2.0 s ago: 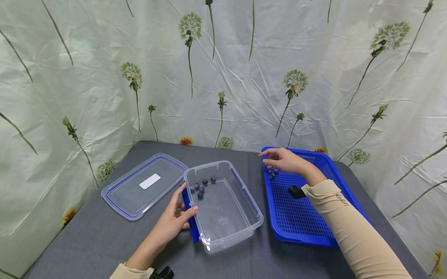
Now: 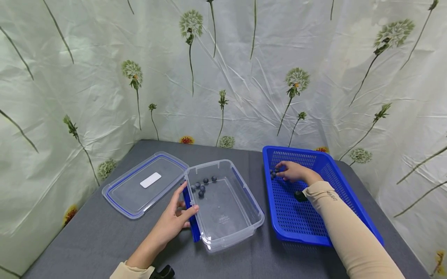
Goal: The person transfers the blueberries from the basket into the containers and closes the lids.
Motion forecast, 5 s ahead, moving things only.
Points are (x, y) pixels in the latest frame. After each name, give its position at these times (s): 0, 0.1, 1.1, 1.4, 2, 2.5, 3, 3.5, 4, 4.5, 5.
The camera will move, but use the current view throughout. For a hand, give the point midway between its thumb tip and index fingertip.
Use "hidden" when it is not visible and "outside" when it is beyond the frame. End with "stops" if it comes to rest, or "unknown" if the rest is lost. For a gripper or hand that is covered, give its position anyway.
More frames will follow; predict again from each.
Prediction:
blueberry: (277, 170) (277, 171) (276, 170) (278, 168) (281, 163) (280, 156) (271, 154) (256, 156) (241, 162) (226, 169) (217, 173)
right hand: (276, 173) (276, 173) (275, 174) (276, 171) (278, 166) (278, 159) (267, 156) (252, 159) (236, 165) (221, 172) (212, 178)

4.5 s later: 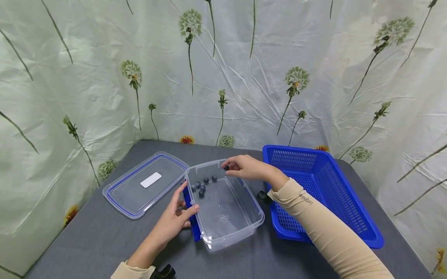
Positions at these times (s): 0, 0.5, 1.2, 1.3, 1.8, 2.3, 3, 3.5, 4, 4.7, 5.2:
blueberry: (226, 168) (217, 172) (206, 191) stops
right hand: (221, 172) (212, 177) (212, 179) (215, 177) (230, 169) (241, 165) (258, 161) (268, 162) (274, 168) (273, 176) (271, 175)

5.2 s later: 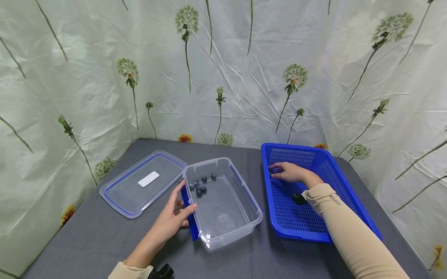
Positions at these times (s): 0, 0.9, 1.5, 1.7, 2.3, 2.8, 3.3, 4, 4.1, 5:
blueberry: (271, 171) (272, 170) (271, 171) (271, 171) (270, 170) (272, 165) (276, 156) (269, 152) (267, 152) (244, 155)
right hand: (270, 174) (270, 175) (268, 174) (268, 174) (270, 172) (272, 166) (275, 158) (268, 152) (266, 152) (244, 156)

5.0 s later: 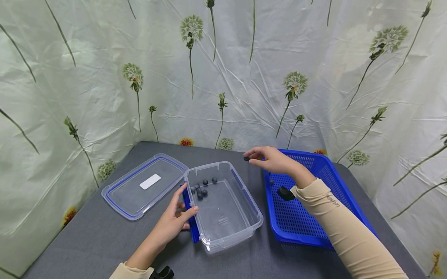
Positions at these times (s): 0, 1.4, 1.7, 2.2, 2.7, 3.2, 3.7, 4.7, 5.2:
blueberry: (247, 158) (217, 172) (227, 185) stops
right hand: (246, 160) (215, 175) (214, 173) (218, 172) (227, 165) (238, 162) (251, 159) (270, 168) (269, 177)

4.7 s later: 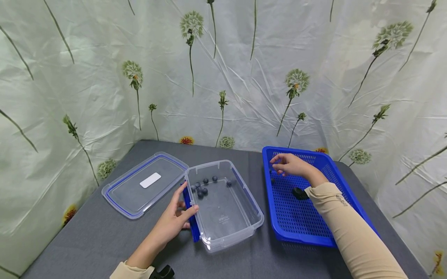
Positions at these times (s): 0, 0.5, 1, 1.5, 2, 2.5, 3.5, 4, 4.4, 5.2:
blueberry: (273, 181) (273, 181) (273, 181) (273, 179) (273, 178) (272, 176) (272, 161) (265, 157) (252, 156) (222, 174)
right hand: (270, 166) (270, 176) (270, 181) (271, 182) (271, 182) (272, 179) (271, 163) (263, 157) (251, 156) (223, 172)

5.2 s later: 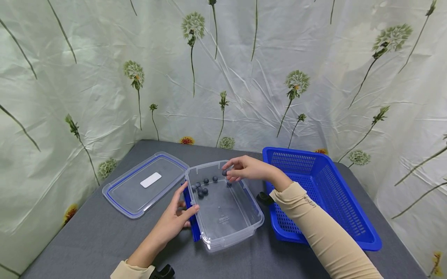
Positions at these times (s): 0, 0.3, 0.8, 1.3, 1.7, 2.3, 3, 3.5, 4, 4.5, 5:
blueberry: (224, 173) (220, 176) (201, 199) stops
right hand: (223, 172) (218, 177) (223, 172) (236, 165) (248, 161) (268, 158) (270, 171) (269, 172) (270, 174) stops

